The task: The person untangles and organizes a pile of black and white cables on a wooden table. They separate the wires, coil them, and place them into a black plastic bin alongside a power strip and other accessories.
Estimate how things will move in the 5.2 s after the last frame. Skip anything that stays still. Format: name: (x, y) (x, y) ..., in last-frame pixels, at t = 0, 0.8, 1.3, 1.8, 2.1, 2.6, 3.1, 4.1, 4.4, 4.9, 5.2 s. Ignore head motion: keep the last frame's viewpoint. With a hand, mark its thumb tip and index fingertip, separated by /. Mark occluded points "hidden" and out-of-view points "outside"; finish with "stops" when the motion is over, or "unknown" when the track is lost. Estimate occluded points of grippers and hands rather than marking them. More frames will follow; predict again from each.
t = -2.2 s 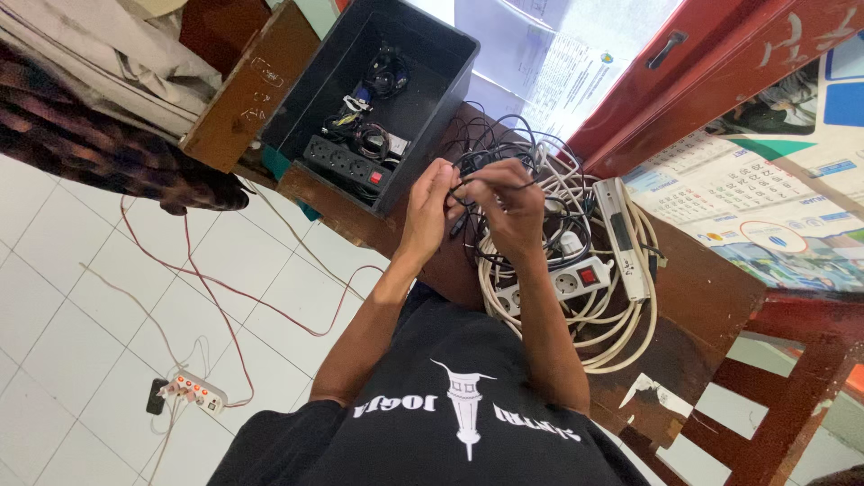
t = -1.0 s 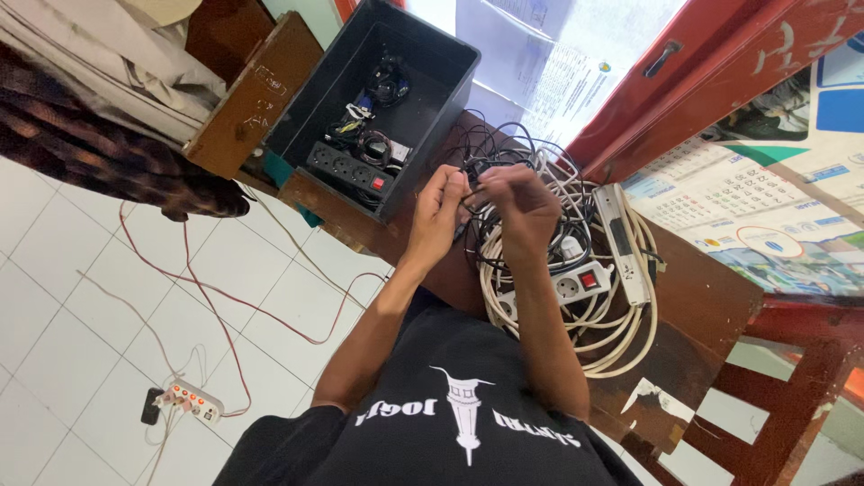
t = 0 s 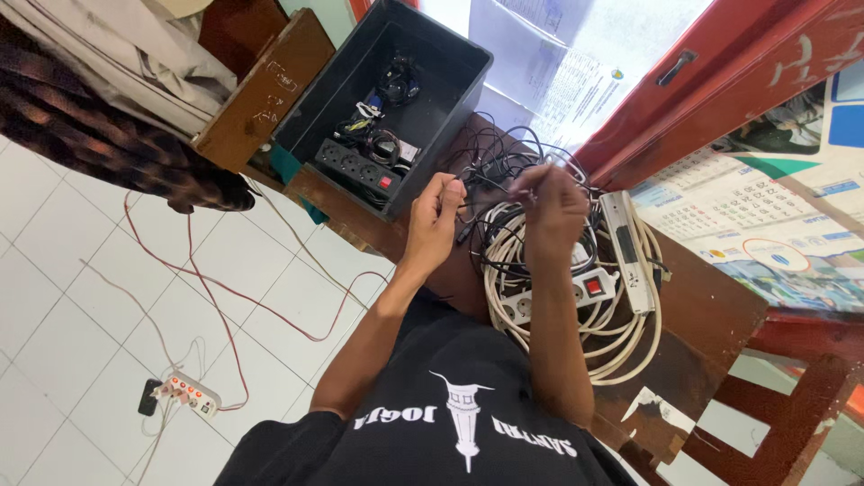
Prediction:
thin black cable: (479, 188) (477, 186) (480, 191) (482, 189) (495, 194) (489, 199) (478, 196) (442, 159) (450, 161) (469, 173) (473, 175)
left hand: (458, 182)/(462, 193) (443, 179)/(453, 190) (456, 178)/(463, 192) (470, 180)/(475, 191) (476, 187)/(476, 193) (465, 182)/(471, 189) (468, 184)/(472, 194) (413, 162)/(425, 174) (418, 163)/(419, 186) (439, 170)/(444, 194) (445, 175)/(466, 191)
right hand: (554, 168)/(527, 178) (583, 173)/(573, 163) (576, 182)/(571, 184) (488, 194)/(487, 195) (592, 186)/(576, 185) (559, 186)/(554, 191) (476, 203)/(483, 203) (515, 199)/(526, 239) (502, 199)/(512, 236) (497, 179)/(494, 174) (493, 176)/(493, 175)

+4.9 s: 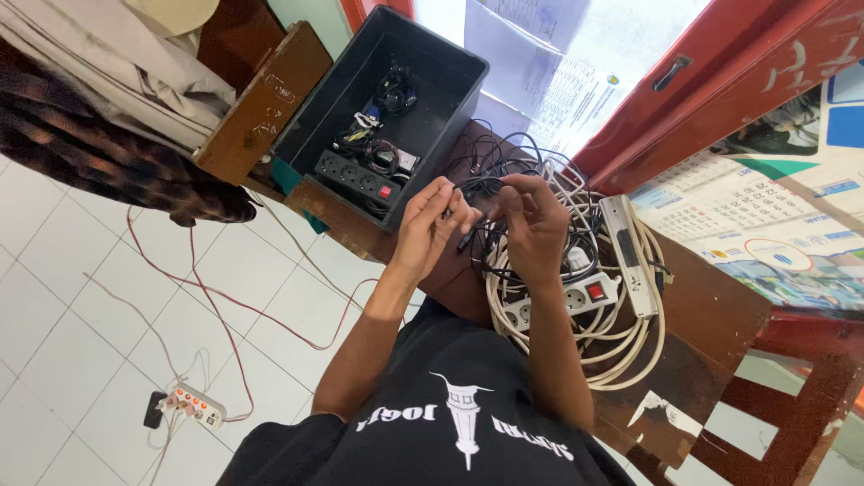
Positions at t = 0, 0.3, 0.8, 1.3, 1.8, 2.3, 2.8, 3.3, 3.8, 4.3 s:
thin black cable: (475, 186) (479, 188) (481, 195) (494, 200) (483, 201) (469, 194) (458, 185) (475, 188) (483, 191) (474, 196)
left hand: (445, 184)/(451, 207) (451, 189)/(472, 203) (455, 191)/(464, 209) (470, 200)/(476, 221) (455, 194)/(464, 213) (438, 179)/(454, 193) (416, 170)/(430, 182) (450, 180)/(462, 195) (459, 191)/(472, 202) (444, 190)/(461, 201)
right hand: (503, 191)/(500, 186) (499, 188)/(499, 187) (502, 195)/(506, 193) (528, 196)/(528, 196) (510, 202)/(505, 200) (487, 200)/(475, 205) (481, 201)/(469, 204) (486, 198)/(486, 186) (499, 199)/(505, 192) (486, 211)/(505, 176)

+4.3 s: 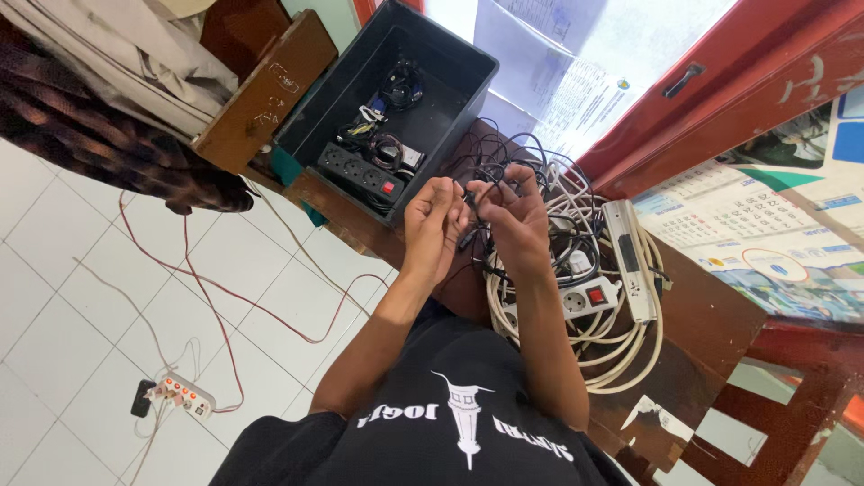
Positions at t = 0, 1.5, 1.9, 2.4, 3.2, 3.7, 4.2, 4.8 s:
thin black cable: (473, 190) (466, 188) (480, 196) (482, 201) (483, 212) (482, 226) (497, 209) (496, 177)
left hand: (443, 183)/(459, 195) (425, 174)/(436, 183) (444, 191)/(468, 191) (462, 197)/(472, 221) (455, 201)/(478, 214) (495, 241)/(494, 241) (503, 218)/(504, 218) (501, 177)/(504, 179)
right hand: (484, 206)/(505, 171) (510, 197)/(501, 196) (532, 190)/(526, 185) (519, 200)/(514, 199) (521, 190)/(514, 185) (499, 198)/(495, 195) (515, 196)/(515, 186) (508, 181)/(516, 178)

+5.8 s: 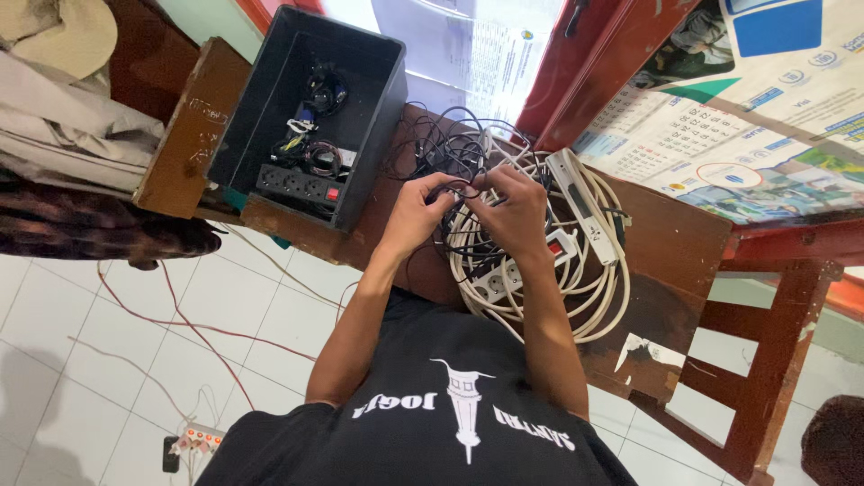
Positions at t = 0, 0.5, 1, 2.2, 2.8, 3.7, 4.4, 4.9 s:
thin black cable: (458, 190) (446, 198) (458, 207) (440, 199) (476, 212) (441, 202) (440, 187) (459, 207)
left hand: (455, 195)/(465, 185) (426, 186)/(440, 175) (471, 228)/(469, 228) (437, 182)/(437, 186) (474, 235)/(478, 240) (425, 186)/(438, 182) (442, 180)/(454, 185) (465, 206)/(474, 199)
right hand: (467, 189)/(476, 186) (505, 160)/(497, 164) (529, 145)/(503, 125) (473, 169)/(477, 169) (553, 143)/(548, 139) (503, 172)/(490, 185) (459, 200)/(460, 199) (529, 169)/(520, 169)

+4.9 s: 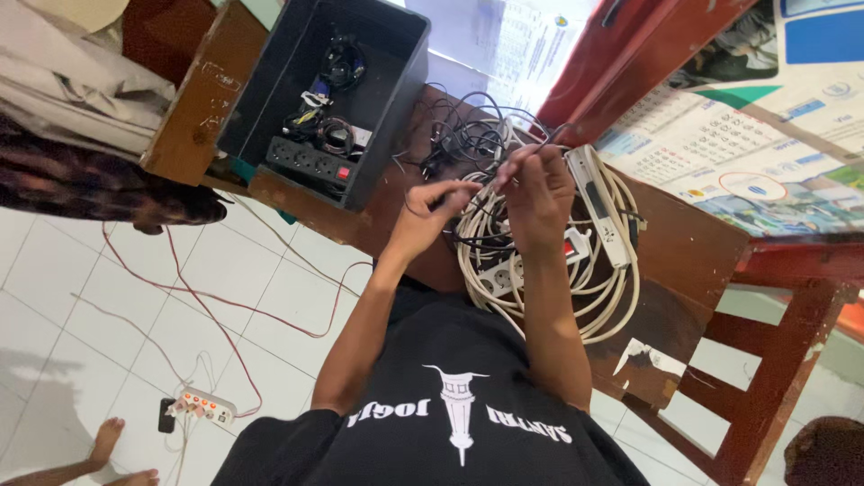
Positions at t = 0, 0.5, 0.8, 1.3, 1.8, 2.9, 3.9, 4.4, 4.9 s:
thin black cable: (459, 196) (463, 185) (458, 176) (459, 172) (447, 173) (464, 207) (437, 194) (450, 217) (443, 206)
left hand: (466, 196)/(476, 190) (461, 188)/(466, 197) (445, 167)/(455, 174) (441, 162)/(456, 158) (431, 160)/(453, 149) (465, 211)/(475, 225) (421, 194)/(448, 186) (439, 198)/(464, 229) (432, 199)/(430, 223)
right hand: (534, 162)/(524, 162) (522, 153)/(495, 163) (513, 156)/(489, 167) (487, 177)/(476, 182) (486, 173)/(484, 180) (559, 147)/(547, 156) (528, 154)/(523, 181) (478, 174)/(478, 172) (458, 190)/(465, 185)

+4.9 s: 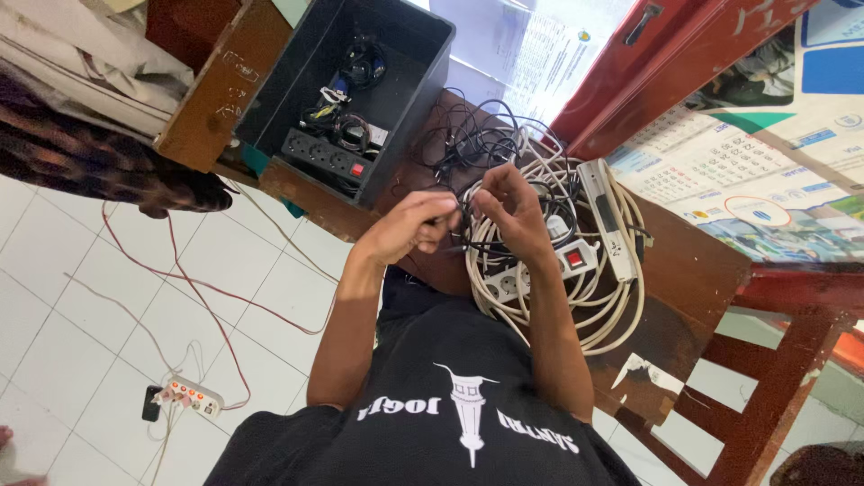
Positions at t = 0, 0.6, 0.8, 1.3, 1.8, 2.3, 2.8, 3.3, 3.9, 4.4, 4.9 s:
thin black cable: (460, 209) (470, 172) (471, 167) (482, 173) (499, 161) (511, 156) (547, 146) (547, 166) (515, 175) (505, 178) (516, 182)
left hand: (450, 202)/(446, 225) (448, 153)/(456, 172) (446, 140)/(450, 164) (441, 154)/(439, 176) (457, 150)/(454, 173) (476, 131)/(480, 152) (515, 129)/(520, 155) (513, 157)/(528, 178) (517, 159)/(510, 176) (506, 171)/(501, 174) (505, 175)/(516, 163)
right hand: (477, 195)/(483, 190) (488, 183)/(483, 183) (509, 173)/(483, 174) (504, 193)/(511, 176) (529, 169)/(525, 170) (556, 166)/(540, 164) (560, 175)/(566, 164) (569, 173)/(568, 165) (529, 187)/(530, 177) (524, 189)/(520, 175) (548, 184)/(540, 165)

